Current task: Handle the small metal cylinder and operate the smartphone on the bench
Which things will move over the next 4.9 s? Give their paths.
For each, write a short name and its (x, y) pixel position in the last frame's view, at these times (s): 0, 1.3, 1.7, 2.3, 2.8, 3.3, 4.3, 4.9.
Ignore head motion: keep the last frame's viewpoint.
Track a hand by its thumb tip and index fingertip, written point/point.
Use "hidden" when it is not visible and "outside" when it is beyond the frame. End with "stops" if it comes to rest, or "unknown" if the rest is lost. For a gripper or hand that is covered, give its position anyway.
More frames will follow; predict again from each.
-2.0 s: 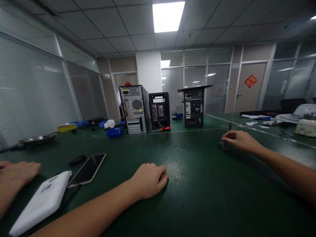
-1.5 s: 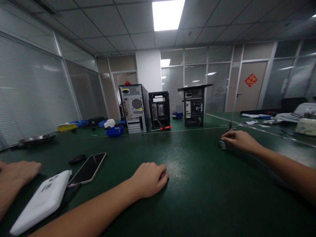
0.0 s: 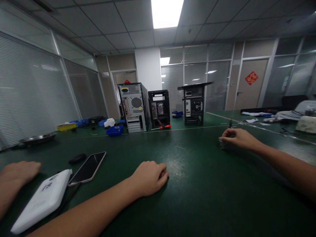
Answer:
small metal cylinder: (222, 144) (223, 144) (210, 154) (179, 177) (178, 158) (177, 175) hidden (223, 139)
left hand: (168, 175)/(163, 178) (169, 175)/(162, 178) (168, 175)/(162, 179) (175, 176)/(170, 183) (170, 167)/(169, 170) (174, 177)/(170, 182) (174, 179)/(173, 180) (175, 179)/(173, 180)
right hand: (221, 138)/(223, 139) (221, 140)/(223, 143) (213, 142)/(208, 142) (178, 185)/(167, 173) (178, 162)/(173, 153) (177, 179)/(174, 176) (216, 134)/(215, 136) (221, 135)/(222, 136)

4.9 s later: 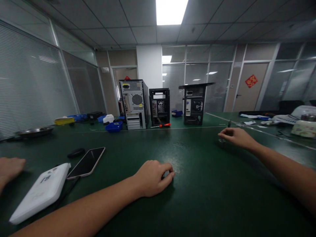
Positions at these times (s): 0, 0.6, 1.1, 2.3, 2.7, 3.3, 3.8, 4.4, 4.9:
small metal cylinder: (222, 139) (221, 142) (221, 142) (218, 143) (215, 144) (181, 170) (183, 155) (175, 168) hidden
left hand: (174, 175)/(172, 176) (174, 175)/(173, 176) (174, 176)/(172, 176) (174, 176)/(173, 176) (174, 176)/(173, 176) (173, 171)/(172, 173) (171, 166)/(169, 166) (172, 170)/(170, 172) (174, 169)/(175, 169)
right hand: (220, 135)/(221, 136) (220, 138)/(221, 138) (220, 138)/(222, 139) (218, 140)/(219, 141) (213, 138)/(209, 138) (179, 176)/(167, 160) (181, 161)/(174, 147) (176, 173)/(172, 167) (196, 141)/(195, 141)

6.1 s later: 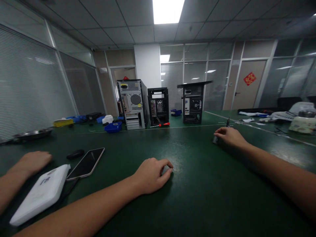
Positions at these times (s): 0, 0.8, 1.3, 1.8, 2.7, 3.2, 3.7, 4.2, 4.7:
right hand: (215, 134)/(216, 135) (216, 133)/(215, 134) (214, 133)/(213, 133) (214, 135)/(210, 134) (211, 134)/(209, 137) stops

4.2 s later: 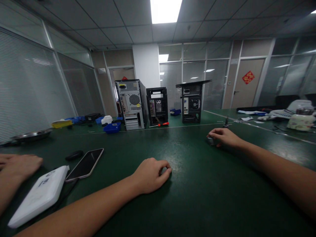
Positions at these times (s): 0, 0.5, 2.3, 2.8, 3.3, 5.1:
right hand: (209, 134)/(208, 136) (208, 134)/(209, 136) (209, 134)/(209, 136) (209, 134)/(209, 137) (208, 135)/(208, 136) (174, 137)/(172, 131)

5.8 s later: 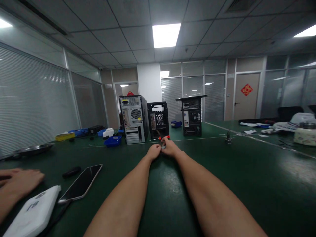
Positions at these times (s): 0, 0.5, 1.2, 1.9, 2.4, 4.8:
small metal cylinder: (163, 146) (174, 143) (167, 141) hidden hidden hidden
left hand: (164, 148)/(163, 146) (152, 141)/(152, 142) (160, 146)/(159, 149) (159, 144)/(159, 148) (152, 141)/(154, 143) unknown
right hand: (159, 146)/(160, 143) (171, 140)/(171, 139) (165, 144)/(165, 138) (165, 145)/(167, 141) (209, 140)/(213, 139) (214, 141)/(216, 140)

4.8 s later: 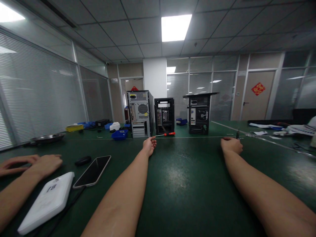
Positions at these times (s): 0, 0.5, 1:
right hand: (222, 140)/(225, 139) (220, 141)/(221, 138) (219, 143)/(218, 139)

